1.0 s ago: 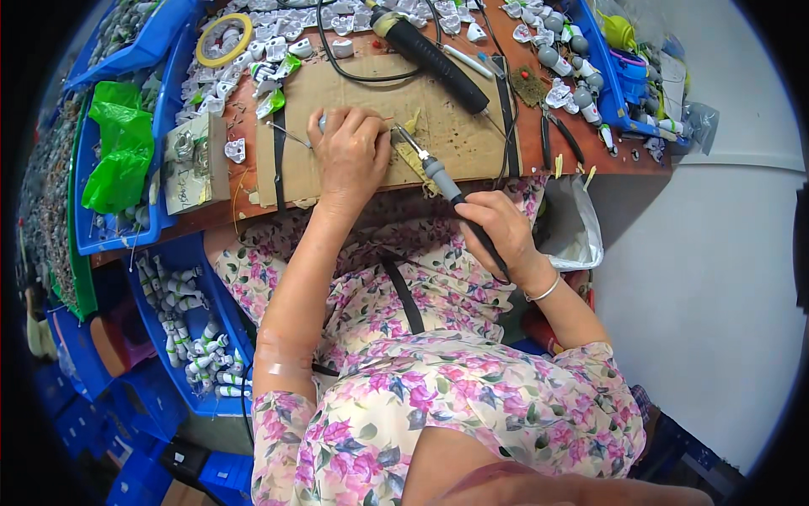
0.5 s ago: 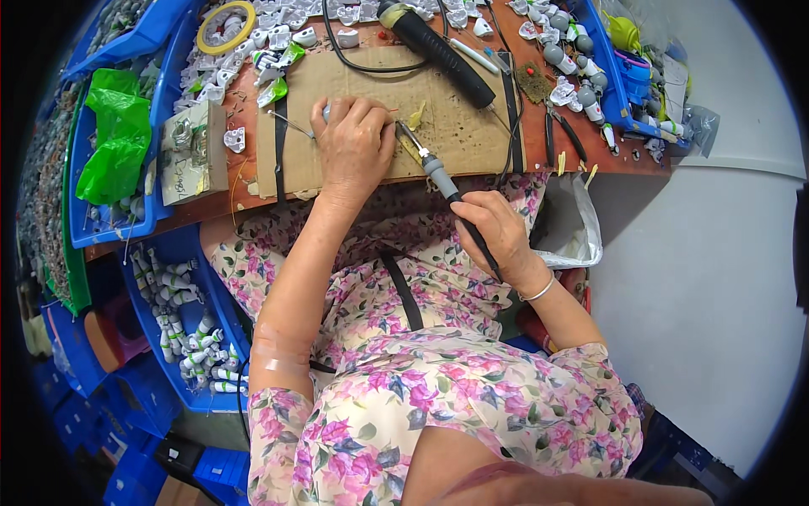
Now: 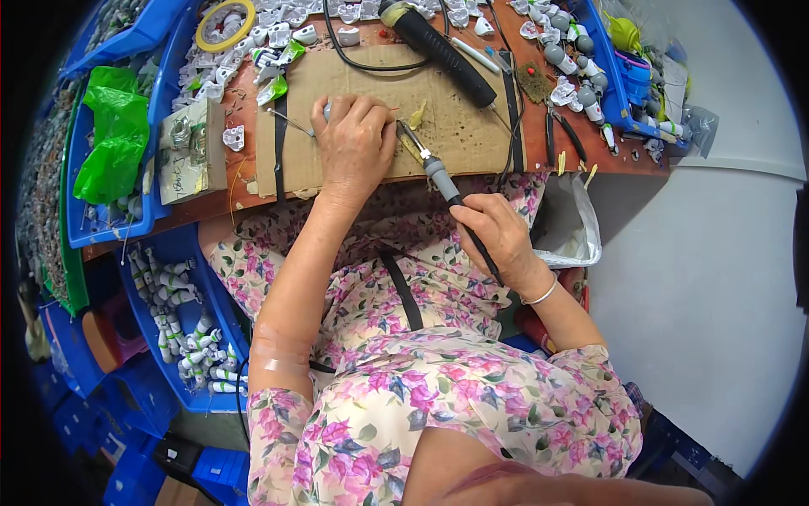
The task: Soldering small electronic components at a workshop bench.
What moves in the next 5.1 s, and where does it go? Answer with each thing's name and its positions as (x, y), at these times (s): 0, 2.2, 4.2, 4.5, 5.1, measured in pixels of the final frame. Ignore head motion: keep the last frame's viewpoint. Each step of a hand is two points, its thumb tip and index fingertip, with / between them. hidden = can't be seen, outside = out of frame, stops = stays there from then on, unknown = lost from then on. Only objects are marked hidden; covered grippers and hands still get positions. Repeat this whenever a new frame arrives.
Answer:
soldering iron with grey and black handle: (451, 194) hidden (473, 173) (472, 173) (484, 173)

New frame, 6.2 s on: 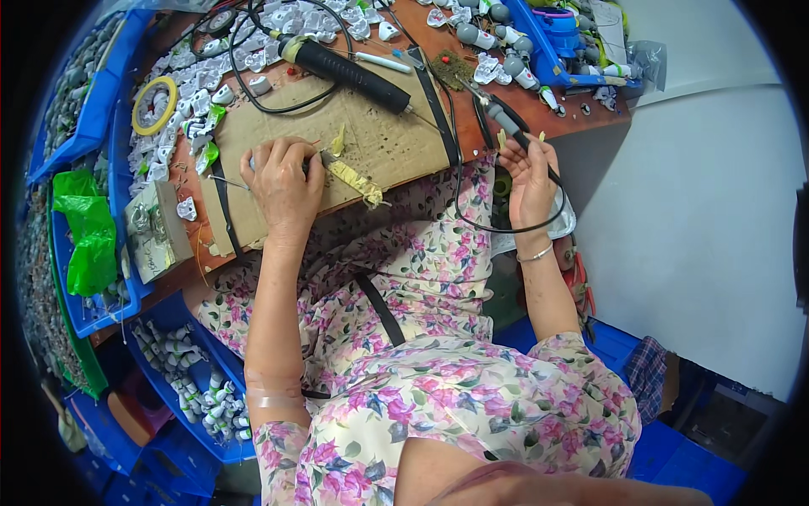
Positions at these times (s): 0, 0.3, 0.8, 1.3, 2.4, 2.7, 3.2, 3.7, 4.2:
soldering iron with grey and black handle: (512, 129) (510, 141) (504, 151) (360, 112) (211, 151) (217, 146) (407, 140) (391, 197) (388, 199)
left hand: (312, 156)/(309, 156) (311, 158)/(307, 158) (311, 156)/(307, 156) (323, 149)/(321, 151) (319, 146)/(316, 139) (317, 145)/(314, 139) (318, 152)/(314, 152) stops
right hand: (536, 145)/(525, 137) (532, 159)/(524, 149) (510, 183)/(513, 166) (407, 110)/(385, 107) (230, 135)/(228, 137) (238, 129)/(233, 133) (432, 171)/(427, 149) (412, 226)/(404, 208) (407, 227)/(398, 210)

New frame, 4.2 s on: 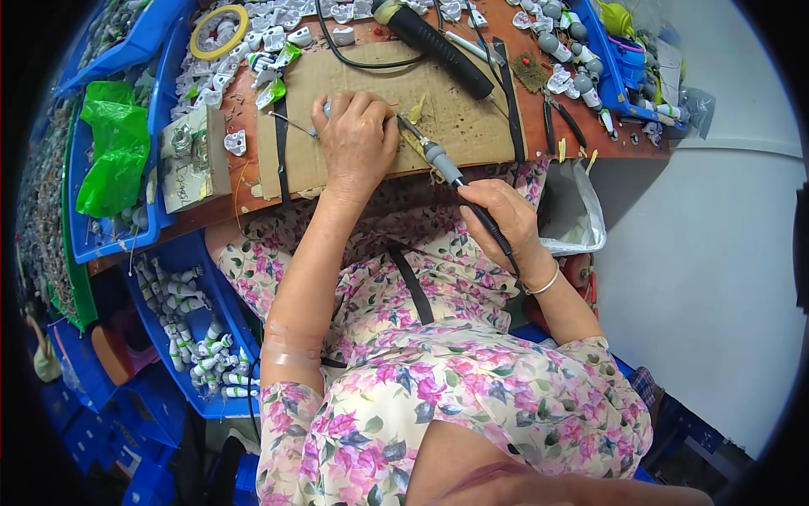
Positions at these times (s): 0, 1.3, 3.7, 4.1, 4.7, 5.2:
soldering iron with grey and black handle: (454, 177) (457, 179) hidden hidden (468, 178) (545, 33)

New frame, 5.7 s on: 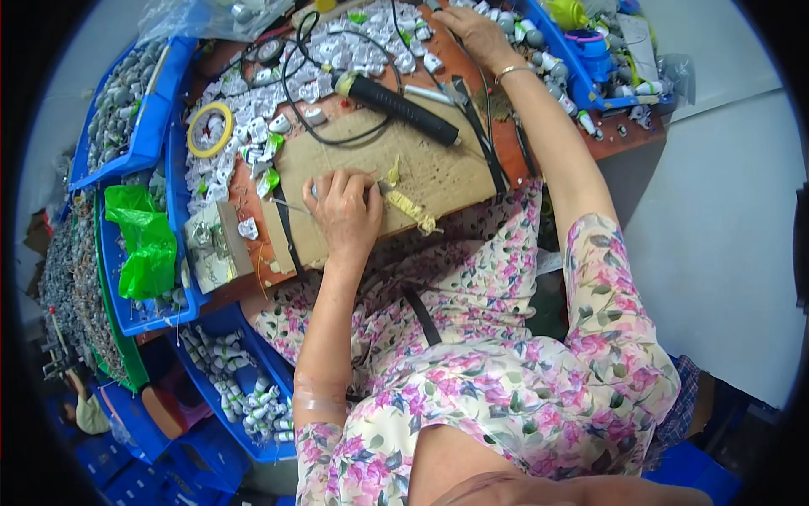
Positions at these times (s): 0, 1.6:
right hand: (450, 25)/(435, 16) (396, 189)/(385, 182)

